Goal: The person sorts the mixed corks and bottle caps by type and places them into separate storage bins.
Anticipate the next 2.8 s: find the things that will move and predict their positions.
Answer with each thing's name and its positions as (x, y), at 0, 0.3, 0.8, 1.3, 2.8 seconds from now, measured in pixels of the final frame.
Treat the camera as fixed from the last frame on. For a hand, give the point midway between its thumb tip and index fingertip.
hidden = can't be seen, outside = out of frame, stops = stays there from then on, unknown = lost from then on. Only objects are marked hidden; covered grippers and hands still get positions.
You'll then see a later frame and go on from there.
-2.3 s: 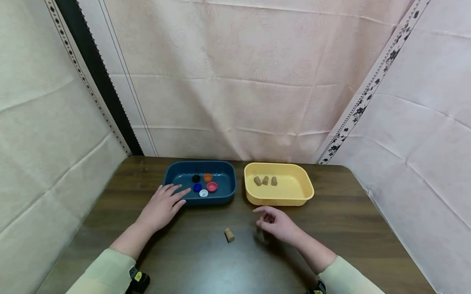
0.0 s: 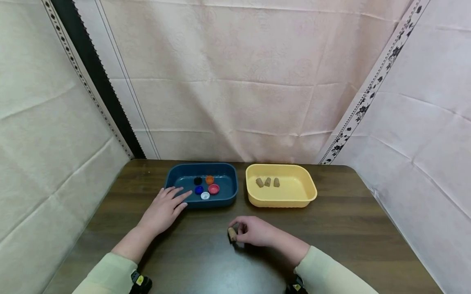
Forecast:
small tan cork: (232, 234) (236, 225) (255, 192) hidden (286, 184)
right hand: (229, 233) (233, 223) (253, 192) (272, 177) (283, 181)

